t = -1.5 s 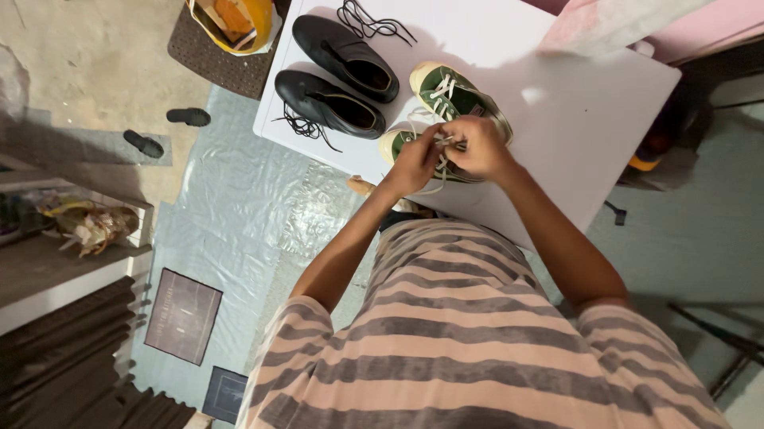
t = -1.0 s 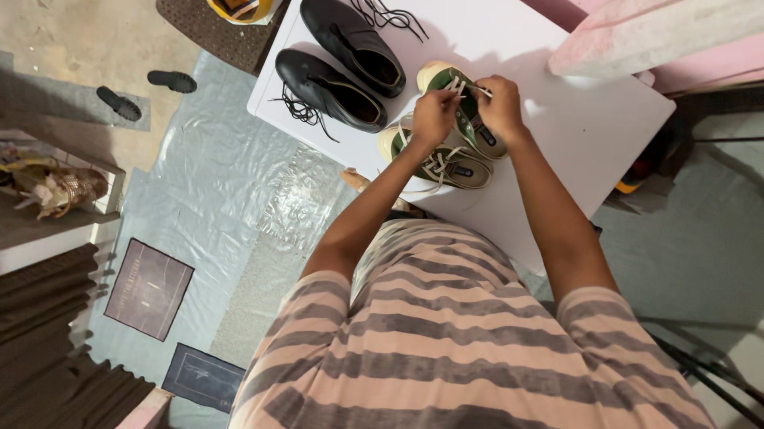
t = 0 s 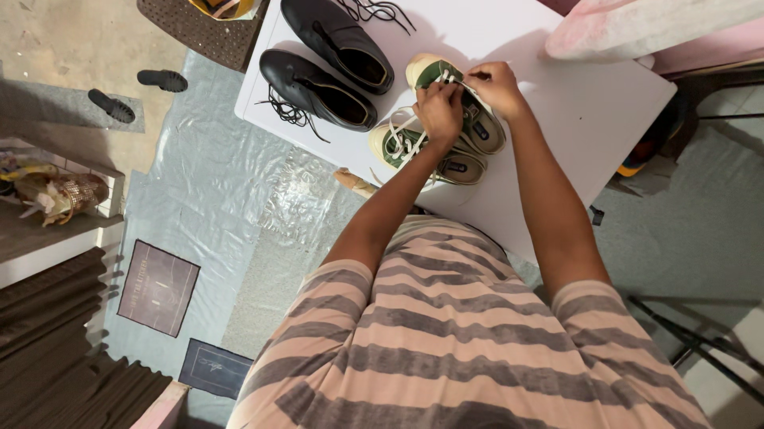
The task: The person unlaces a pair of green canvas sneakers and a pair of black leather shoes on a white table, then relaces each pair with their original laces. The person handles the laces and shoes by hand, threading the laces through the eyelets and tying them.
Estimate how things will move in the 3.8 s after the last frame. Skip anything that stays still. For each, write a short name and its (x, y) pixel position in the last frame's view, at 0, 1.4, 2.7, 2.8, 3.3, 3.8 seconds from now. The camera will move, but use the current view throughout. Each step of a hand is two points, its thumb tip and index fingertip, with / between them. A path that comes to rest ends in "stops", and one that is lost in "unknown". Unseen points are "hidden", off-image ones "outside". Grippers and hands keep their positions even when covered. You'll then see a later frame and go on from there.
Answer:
green canvas sneaker: (463, 105) (461, 95) (455, 92) (458, 93) (462, 90) (463, 85)
left hand: (460, 90)/(457, 89) (457, 107)/(446, 104) (381, 116)/(385, 120) (367, 140)/(369, 143) (371, 209)/(374, 198) (437, 98)/(429, 99)
right hand: (467, 79)/(468, 76) outside/(568, 2) (483, 86)/(468, 63) (487, 87)/(482, 57) (493, 87)/(489, 64) (491, 82)/(481, 69)

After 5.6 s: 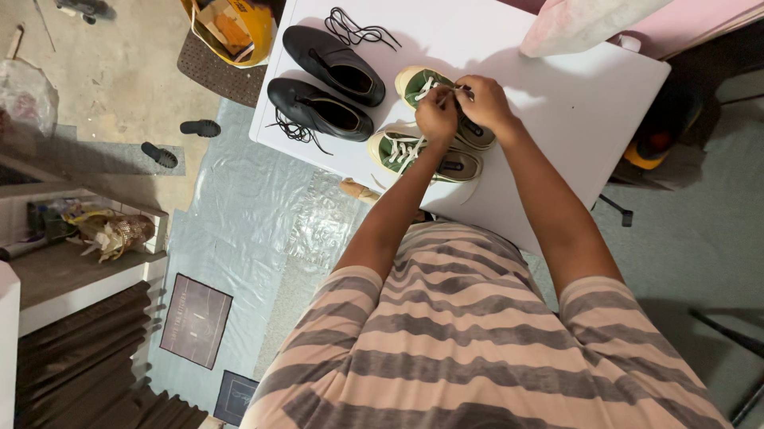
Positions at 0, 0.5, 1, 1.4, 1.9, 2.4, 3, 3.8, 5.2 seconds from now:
white shoelace: (434, 88) (442, 99) (442, 98) (441, 97) (441, 96) (437, 106) (438, 108) (435, 104) (443, 96)
left hand: (449, 92)/(446, 89) (453, 117)/(423, 99) (454, 124)/(438, 125) (449, 126)/(442, 122) (443, 124)/(443, 122) (393, 154)/(394, 152) (422, 141)/(421, 139) (397, 138)/(397, 129) (462, 109)/(455, 107)
right hand: (460, 90)/(458, 84) (524, 51)/(519, 52) unknown

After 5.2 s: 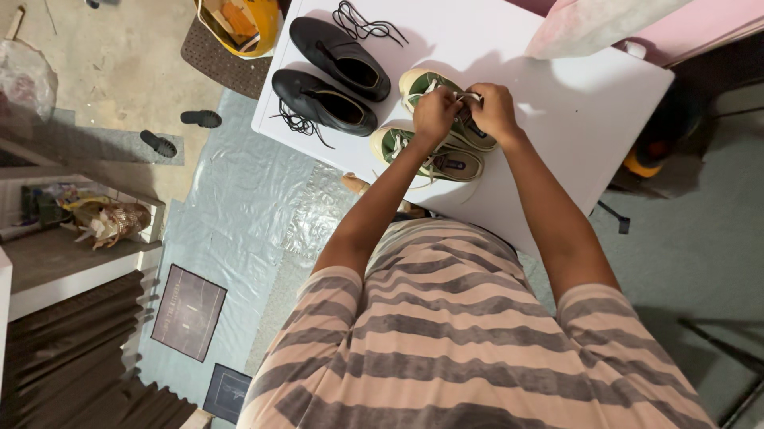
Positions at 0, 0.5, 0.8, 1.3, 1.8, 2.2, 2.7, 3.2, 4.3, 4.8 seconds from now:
green canvas sneaker: (456, 113) (461, 110) (457, 107) (442, 96) (421, 96) (420, 95) (419, 93) (416, 93) (426, 89) (424, 87)
white shoelace: (442, 88) (442, 86) (437, 82) (427, 76) (414, 83) (407, 84) (409, 83) (406, 86) (421, 84) (409, 85)
left hand: (460, 102)/(453, 100) (459, 98)/(456, 99) (458, 95)/(456, 96) (448, 93)/(437, 81) (426, 106)/(386, 90) (430, 108)/(421, 112) (425, 113)/(421, 109) (392, 105)/(394, 104) (420, 112)/(416, 115) (361, 100)/(368, 112)
right hand: (469, 99)/(466, 93) (471, 97)/(468, 90) (467, 93)/(466, 89) (456, 74)/(454, 77) outside (483, 18)/(475, 19) (427, 101)/(423, 101) (440, 96)/(419, 79) (456, 86)/(448, 76) (454, 84)/(446, 77)

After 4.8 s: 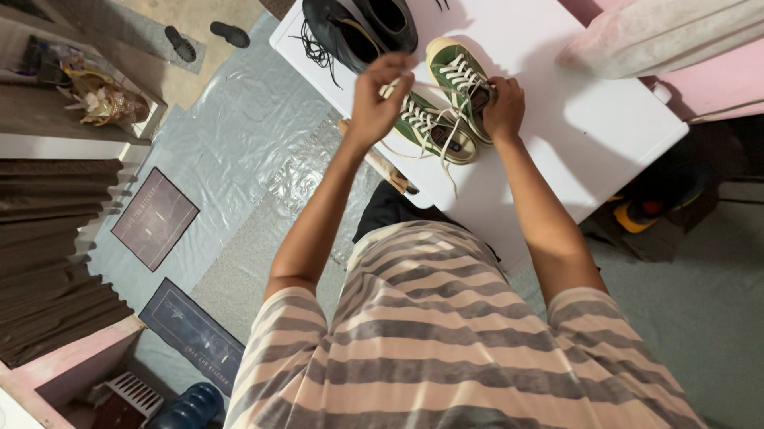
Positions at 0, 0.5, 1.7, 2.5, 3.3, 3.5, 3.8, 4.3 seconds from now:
white shoelace: (462, 80) (445, 85) (434, 76) (436, 71) (411, 70) (398, 72) (423, 75) (388, 168)
left hand: (409, 75)/(411, 90) (442, 84)/(452, 74) (485, 90)/(486, 88) (478, 92)/(476, 97) (466, 111)/(445, 92) (464, 112)/(446, 97) (460, 113)/(453, 97) (391, 137)/(382, 131)
right hand: (495, 97)/(490, 86) (486, 92)/(485, 83) (491, 87)/(489, 84) (490, 82)/(486, 85) (599, 13)/(592, 11) (508, 80)/(518, 57) (495, 99)/(498, 94) (479, 111)/(479, 107)

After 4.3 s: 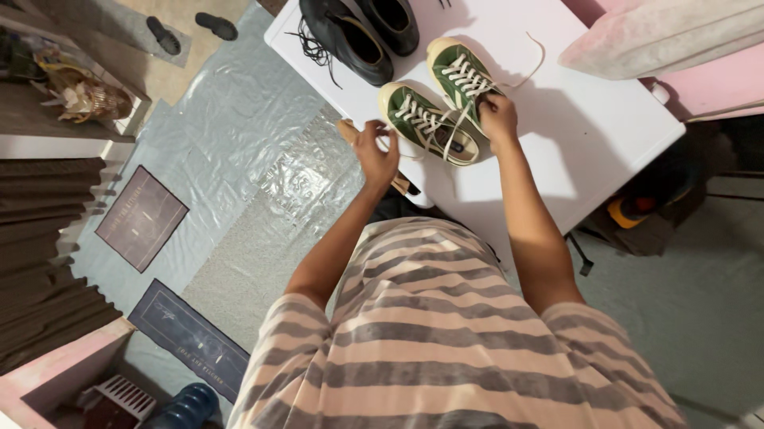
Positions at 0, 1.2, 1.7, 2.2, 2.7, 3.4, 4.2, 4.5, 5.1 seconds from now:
green canvas sneaker: (467, 86) (528, 152) (501, 126) stops
green canvas sneaker: (429, 124) (429, 124) (465, 196) (438, 176) (405, 168) (296, 114) stops
white shoelace: (421, 118) (421, 118) (459, 195) (445, 177) (428, 155) (448, 155) stops
black leather shoe: (346, 39) (346, 39) (346, 39) (346, 39) (346, 39) (346, 39) (325, 51) (342, 56) (345, 60)
black shoelace: (315, 49) (315, 49) (315, 49) (315, 49) (315, 49) (301, 90) (284, 64) (291, 64) (297, 58)
left hand: (394, 131)/(384, 125) (383, 134)/(380, 129) (438, 199)/(459, 169) (419, 177)/(458, 161) (395, 161)/(401, 145) (315, 93)/(316, 89) (312, 47)/(318, 50) (320, 46)/(320, 46) (325, 57)/(323, 57)
right hand: (481, 105)/(482, 101) (556, 169)/(574, 161) (497, 185)/(497, 172) (465, 191)/(475, 183) (424, 153)/(428, 140) (348, 122)/(342, 113) (330, 42)/(327, 31) (342, 58)/(346, 44) (352, 62)/(350, 48)

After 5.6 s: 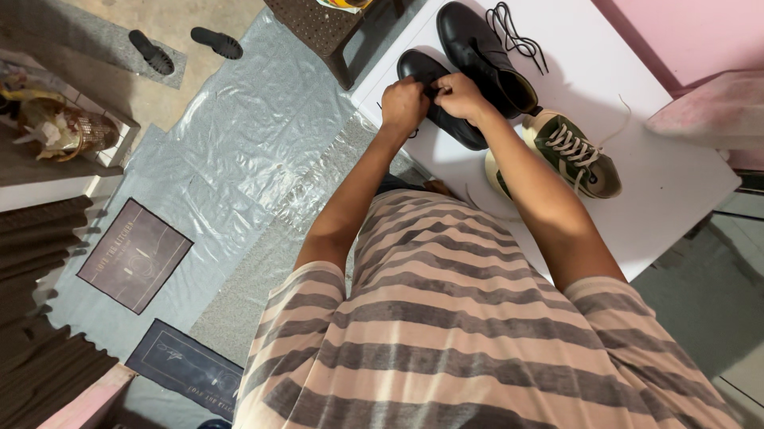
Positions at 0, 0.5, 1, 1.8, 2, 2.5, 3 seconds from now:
black shoelace: (415, 117) (409, 103) (408, 114) (387, 113) stops
left hand: (421, 96)/(419, 96) (426, 95)/(423, 96) (430, 93)/(425, 91) (435, 73)/(433, 71) (436, 77)/(433, 73) (443, 86)/(439, 85) (442, 88)/(440, 87)
right hand: (439, 100)/(433, 88) (440, 85)/(433, 81) (445, 91)/(439, 83) (447, 87)/(446, 69) (452, 80)/(449, 76) (460, 77)/(451, 72) (460, 83)/(449, 72)

